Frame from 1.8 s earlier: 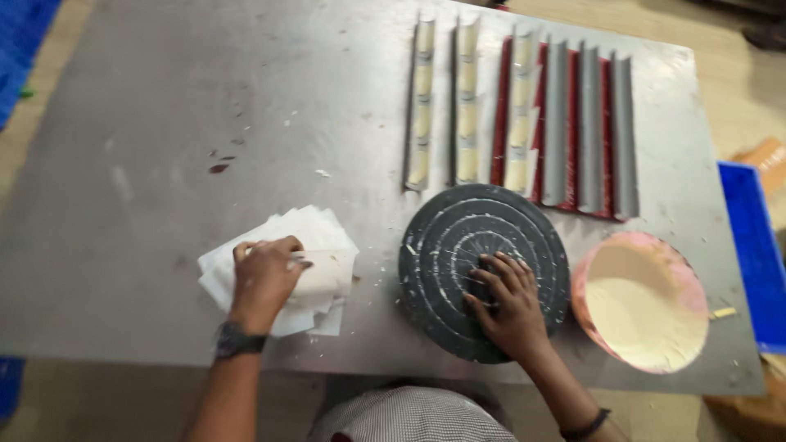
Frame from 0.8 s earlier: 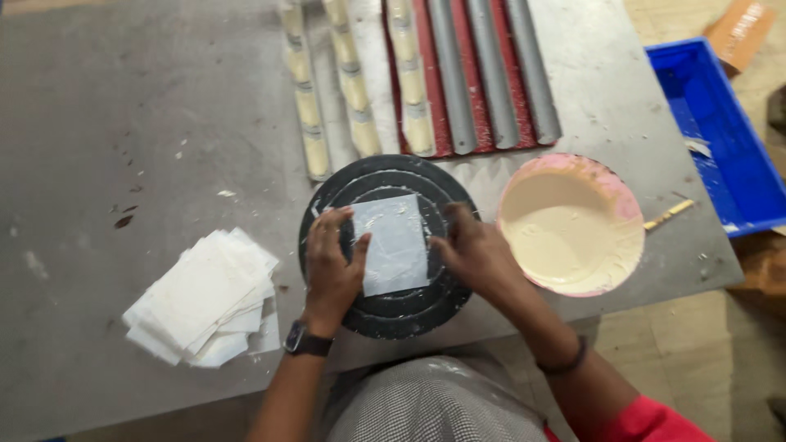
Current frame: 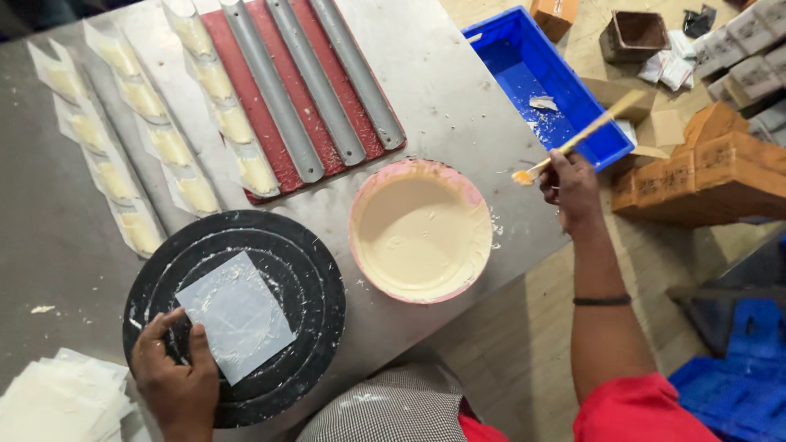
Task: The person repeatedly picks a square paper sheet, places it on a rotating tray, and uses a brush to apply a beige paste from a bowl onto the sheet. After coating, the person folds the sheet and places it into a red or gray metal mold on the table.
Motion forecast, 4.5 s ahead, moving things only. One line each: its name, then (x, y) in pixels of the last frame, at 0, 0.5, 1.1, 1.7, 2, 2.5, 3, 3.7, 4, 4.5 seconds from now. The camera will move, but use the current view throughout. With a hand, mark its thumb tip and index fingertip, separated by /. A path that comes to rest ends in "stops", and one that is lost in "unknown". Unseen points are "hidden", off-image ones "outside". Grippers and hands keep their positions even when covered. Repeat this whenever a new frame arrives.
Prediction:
wooden-handled brush: (580, 136) (419, 235) (451, 211) (255, 289) (232, 324) (340, 186) (443, 252) (302, 252) (226, 252) (250, 267)
round black rotating tray: (233, 318) (233, 318) (233, 318) (233, 318) (233, 318) (218, 319) (203, 328) (225, 316) (221, 318) (219, 320)
left hand: (199, 327)/(178, 320) (201, 329)/(179, 316) (230, 341)/(172, 307) (275, 352)/(201, 303) (275, 355)/(204, 304) (277, 373)/(193, 315) (228, 379)/(183, 331) (267, 340)/(179, 291) (271, 337)/(183, 296) (271, 341)/(183, 298)
right hand: (552, 148)/(546, 160) (414, 238)/(411, 231) (436, 216)/(422, 214) (241, 303)/(236, 305) (225, 311)/(219, 304) (306, 198)/(308, 190) (423, 239)/(415, 229) (276, 275)/(274, 266) (217, 274)/(215, 269) (251, 293)/(244, 289)

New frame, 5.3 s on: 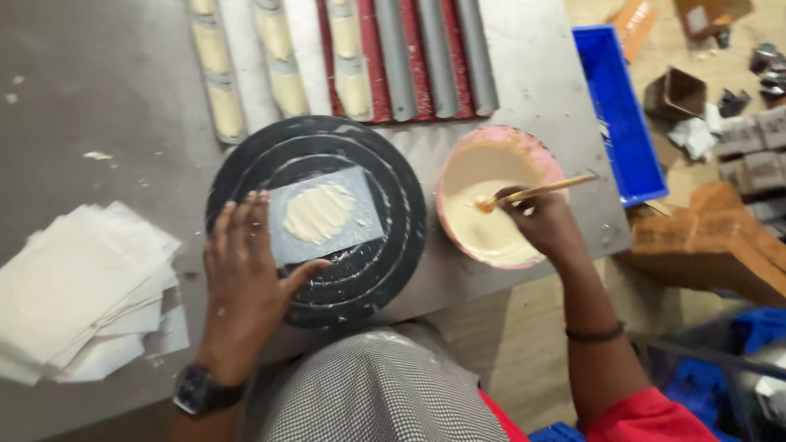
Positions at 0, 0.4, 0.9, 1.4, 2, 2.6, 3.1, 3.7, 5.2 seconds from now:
wooden-handled brush: (536, 192) (608, 230) (403, 204) (372, 183) (384, 245) (556, 189) (593, 225) (367, 198) (422, 213)
left hand: (329, 267)/(259, 196) (323, 268)/(270, 184) (342, 268)/(266, 186) (344, 268)/(274, 185) (338, 271)/(269, 186) (335, 278)/(261, 210) (332, 273)/(282, 186) (345, 267)/(273, 188) (297, 213)/(245, 162)
right hand: (498, 202)/(497, 193) (563, 206)/(567, 191) (356, 219)/(357, 209) (343, 203)/(341, 201) (362, 221)/(361, 221) (498, 189)/(498, 180) (549, 206)/(551, 191) (329, 213)/(335, 201) (378, 207)/(368, 193)

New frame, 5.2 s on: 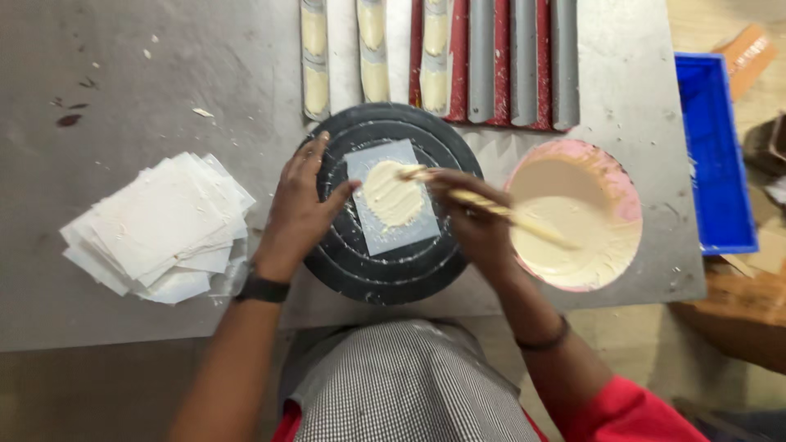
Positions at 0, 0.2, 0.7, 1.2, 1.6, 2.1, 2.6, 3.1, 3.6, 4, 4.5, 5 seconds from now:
square translucent paper sheet: (392, 196) (391, 196) (393, 192) (351, 191) (369, 217) (381, 205) (500, 76) (486, 88) stops
square translucent paper sheet: hidden hidden hidden hidden hidden hidden hidden (163, 203) (163, 203) (172, 208) (358, 188) (383, 204)
wooden-handled brush: (489, 206) (698, 167) (650, 235) stops
left hand: (363, 189)/(325, 133) (349, 174)/(337, 154) (353, 152)/(352, 145) (327, 191)/(359, 180) (350, 219)/(369, 199) (341, 203)/(386, 208) (389, 210)/(382, 193) (382, 211)/(380, 203) (211, 232)/(159, 190) (182, 195)/(146, 175) (339, 185)/(311, 156) (384, 213)/(357, 167)
right hand: (442, 195)/(435, 180) (651, 161)/(639, 160) (637, 221)/(646, 225) (355, 254)/(356, 237) (403, 211)/(406, 189) (387, 228)/(402, 231) (506, 76)/(514, 87) (505, 64)/(518, 67) (399, 231)/(402, 223) (381, 216)/(387, 210) (389, 204)/(406, 167) (409, 217)/(416, 190)

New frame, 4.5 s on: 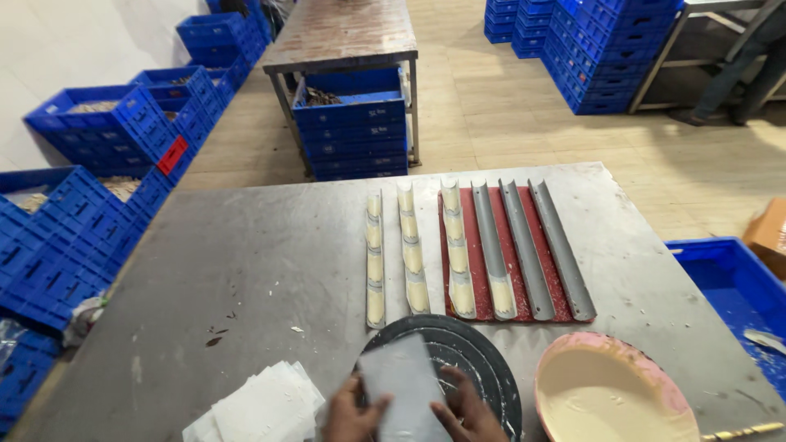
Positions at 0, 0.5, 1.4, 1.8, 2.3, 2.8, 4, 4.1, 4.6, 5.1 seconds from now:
square translucent paper sheet: (403, 390) (421, 404) (430, 399) stops
wooden-handled brush: (734, 433) (734, 433) (764, 425) outside (617, 425) (692, 405) (612, 337) (657, 363) outside (530, 371)
round black rotating tray: (436, 393) (436, 393) (436, 393) (436, 393) (436, 393) (436, 393) (421, 397) (420, 398) (434, 397) (424, 396)
left hand: (391, 389)/(368, 362) (428, 415)/(403, 372) (395, 403)/(380, 373) (401, 410)/(393, 392) (407, 413)/(400, 394) (419, 432)/(400, 382) outside/(392, 377) outside/(390, 384) (425, 441)/(403, 370) outside/(401, 361)
right hand: (435, 405)/(448, 368) (452, 418)/(456, 390) (737, 408)/(725, 427) (725, 382)/(717, 385) (599, 413)/(589, 399) (664, 396)/(646, 386) (541, 338)/(543, 334) (595, 371)/(595, 363) (671, 420)/(673, 407) (471, 381)/(472, 370)

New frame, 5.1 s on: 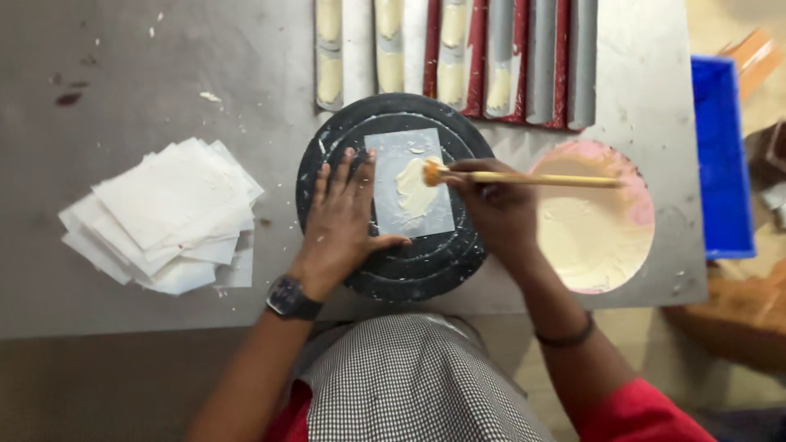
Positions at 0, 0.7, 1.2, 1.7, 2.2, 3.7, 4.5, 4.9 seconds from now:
wooden-handled brush: (523, 178) (444, 203) (525, 187) (573, 242) (651, 234) (508, 198) (649, 270) (616, 218)
left hand: (408, 248)/(367, 153) (422, 246)/(368, 159) (425, 253)/(362, 168) (391, 242)/(359, 159) (391, 259)/(347, 159) (400, 257)/(365, 165) (401, 233)/(377, 156) (401, 248)/(360, 150)
right hand: (453, 183)/(456, 172) (427, 196)/(420, 192) (457, 179)/(460, 172) (563, 232)/(560, 226) (616, 218)/(607, 208) (442, 199)/(443, 192) (610, 238)/(612, 225) (562, 201)/(555, 190)

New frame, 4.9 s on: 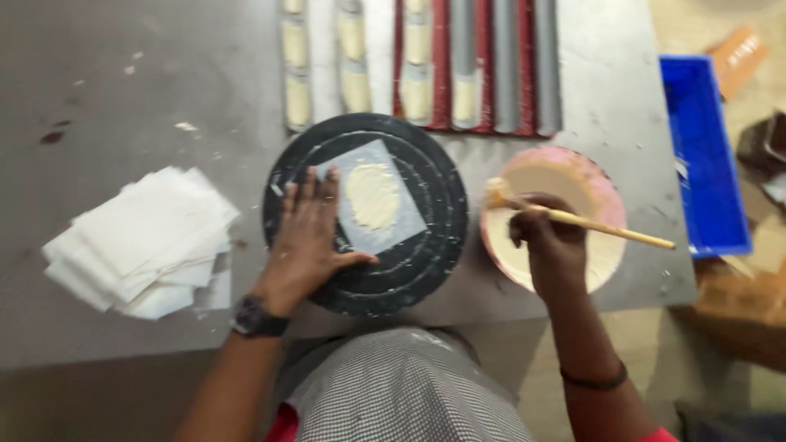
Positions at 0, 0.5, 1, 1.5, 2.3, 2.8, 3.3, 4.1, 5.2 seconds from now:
wooden-handled brush: (580, 221) (395, 167) (426, 185) (449, 215) (644, 245) (389, 213) (387, 242) (442, 234) (634, 227)
left hand: (374, 263)/(328, 169) (387, 266)/(340, 171) (385, 266)/(337, 172) (387, 268)/(330, 177) (363, 271)/(325, 170) (382, 280)/(332, 175) (379, 280)/(333, 177) (365, 276)/(328, 163) (329, 165)/(331, 158)
right hand: (527, 208)/(521, 197) (377, 167)/(379, 162) (396, 194)/(398, 192) (410, 207)/(411, 197) (608, 225)/(605, 218) (368, 206)/(370, 196) (379, 228)/(379, 220) (402, 223)/(402, 213) (417, 266)/(431, 230)

